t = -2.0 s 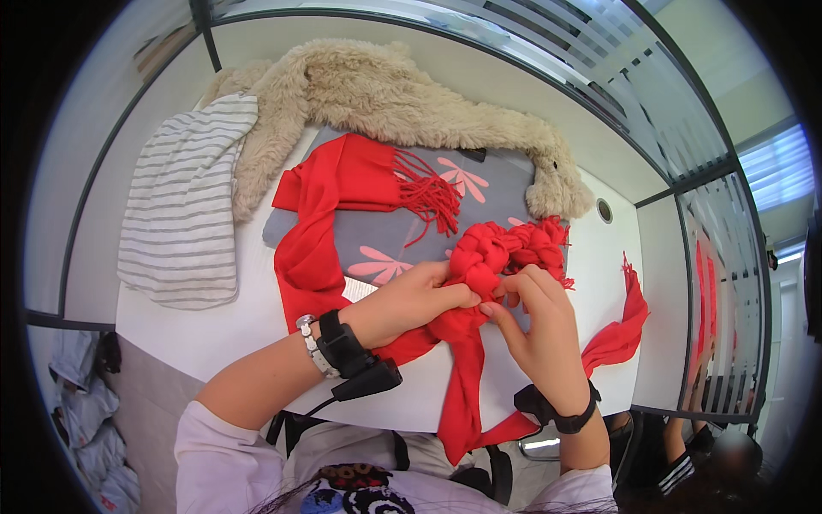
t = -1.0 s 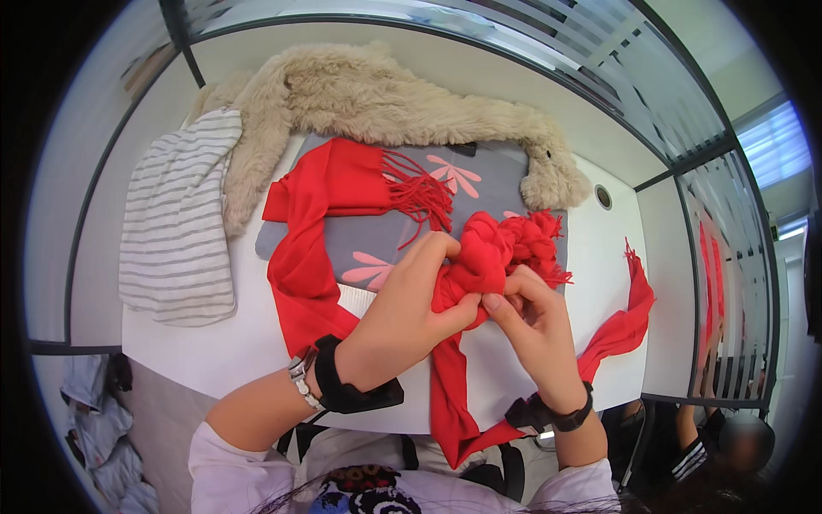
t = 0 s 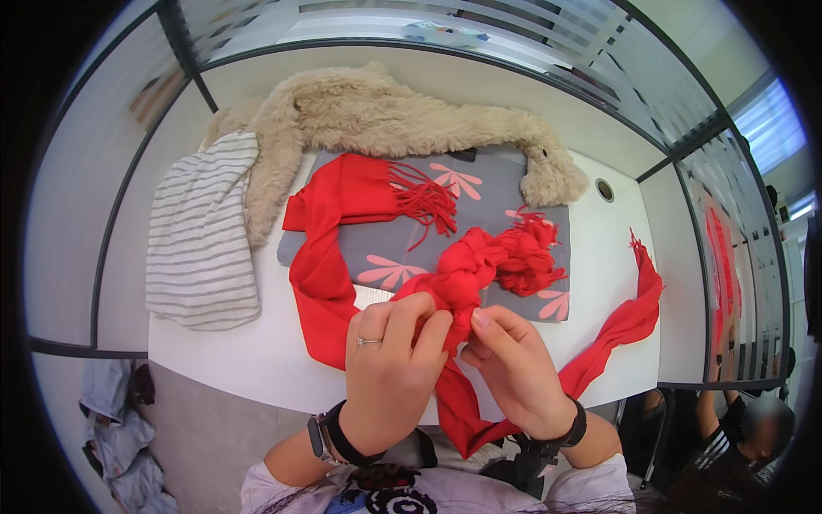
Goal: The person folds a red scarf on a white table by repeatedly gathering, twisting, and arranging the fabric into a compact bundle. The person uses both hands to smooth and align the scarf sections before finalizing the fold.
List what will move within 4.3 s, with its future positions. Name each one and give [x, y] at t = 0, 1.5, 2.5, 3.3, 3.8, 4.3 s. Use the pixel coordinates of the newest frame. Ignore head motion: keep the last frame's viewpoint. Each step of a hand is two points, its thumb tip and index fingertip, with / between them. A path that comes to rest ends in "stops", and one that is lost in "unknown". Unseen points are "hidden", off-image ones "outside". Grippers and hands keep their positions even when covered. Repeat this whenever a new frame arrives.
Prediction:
red fringed scarf: [452, 290] [435, 351] [440, 370] [451, 362] [450, 379] [445, 394]
left hand: [433, 347]/[442, 315] [419, 387]/[432, 381] [415, 389]/[428, 384] [413, 384]/[429, 347] [411, 394]/[417, 373] [407, 404]/[413, 388]
right hand: [482, 315]/[467, 320] [463, 353]/[470, 348] [448, 344]/[471, 364] [444, 319]/[453, 351] [446, 327]/[465, 353] [448, 362]/[476, 371]

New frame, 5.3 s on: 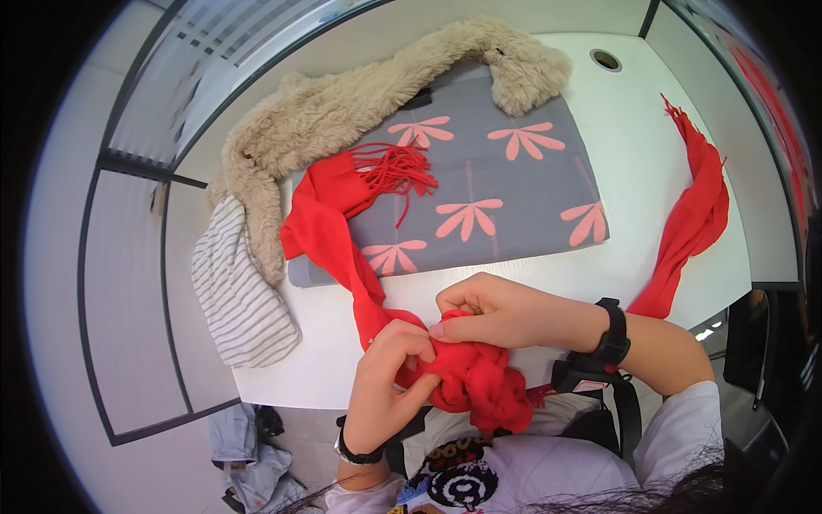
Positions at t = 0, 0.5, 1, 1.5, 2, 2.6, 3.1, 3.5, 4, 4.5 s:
red fringed scarf: [462, 366] [445, 356] [442, 358] [454, 376] [470, 375] [440, 326] [435, 286] [440, 292] [469, 303] [461, 301]
left hand: [434, 377]/[427, 356] [427, 360]/[405, 361] [421, 370]/[410, 356] [440, 388]/[430, 351] [451, 391]/[441, 380] [449, 389]/[431, 332] [442, 325]/[415, 296] [441, 329]/[415, 295] [461, 346]/[440, 317] [441, 338]/[425, 307]
right hand: [433, 333]/[480, 325] [431, 328]/[475, 339] [443, 370]/[437, 336] [447, 350]/[446, 347] [445, 344]/[448, 348] [464, 360]/[441, 367] [472, 334]/[464, 329] [493, 350]/[491, 317] [491, 370]/[509, 345] [514, 322]/[510, 334]

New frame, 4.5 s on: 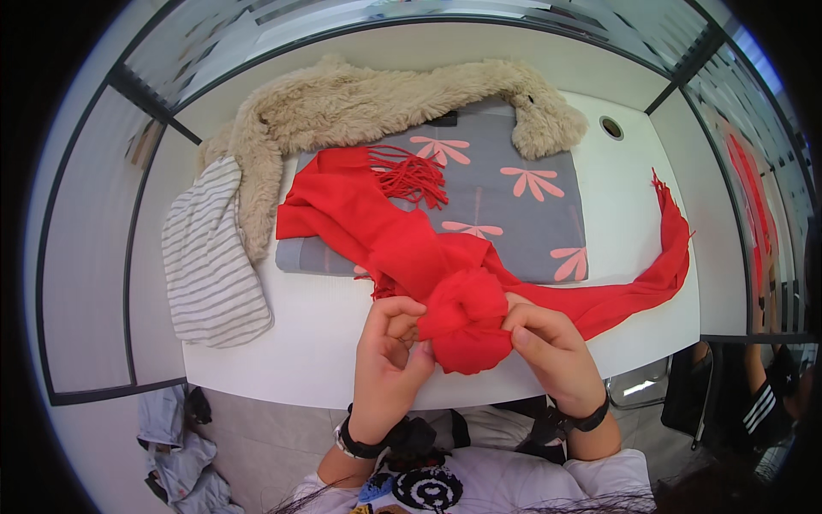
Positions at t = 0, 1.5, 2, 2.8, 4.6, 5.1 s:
red fringed scarf: [462, 311] [463, 318] [471, 320] [474, 325] [444, 331] [436, 340]
left hand: [432, 344]/[424, 312] [427, 356]/[426, 350] [419, 337]/[428, 339] [422, 341]/[431, 348] [410, 367]/[397, 364] [388, 364]/[365, 376]
right hand: [514, 335]/[505, 346] [486, 380]/[512, 346] [503, 382]/[517, 357] [519, 427]/[528, 413] [495, 404]/[496, 393] [586, 366]/[603, 324]

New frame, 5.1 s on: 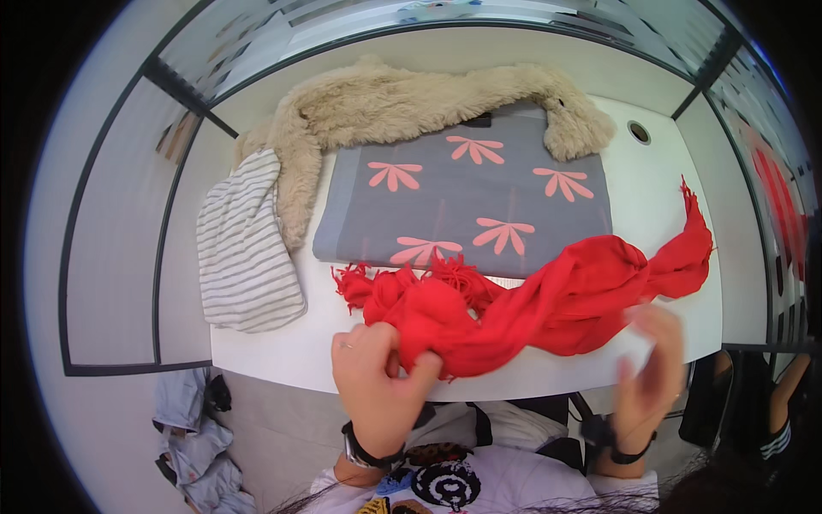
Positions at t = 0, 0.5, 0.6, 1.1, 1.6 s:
red fringed scarf: [469, 328] [439, 302] [447, 312] [493, 319] [484, 333]
left hand: [420, 352]/[396, 361] [300, 328]/[301, 319] [310, 326]/[312, 312] [493, 383]/[463, 316] [394, 327]/[392, 303]
right hand: [611, 361]/[629, 319] [750, 317]/[760, 303] [759, 326]/[772, 316] [498, 375]/[480, 345] [548, 375]/[542, 380]

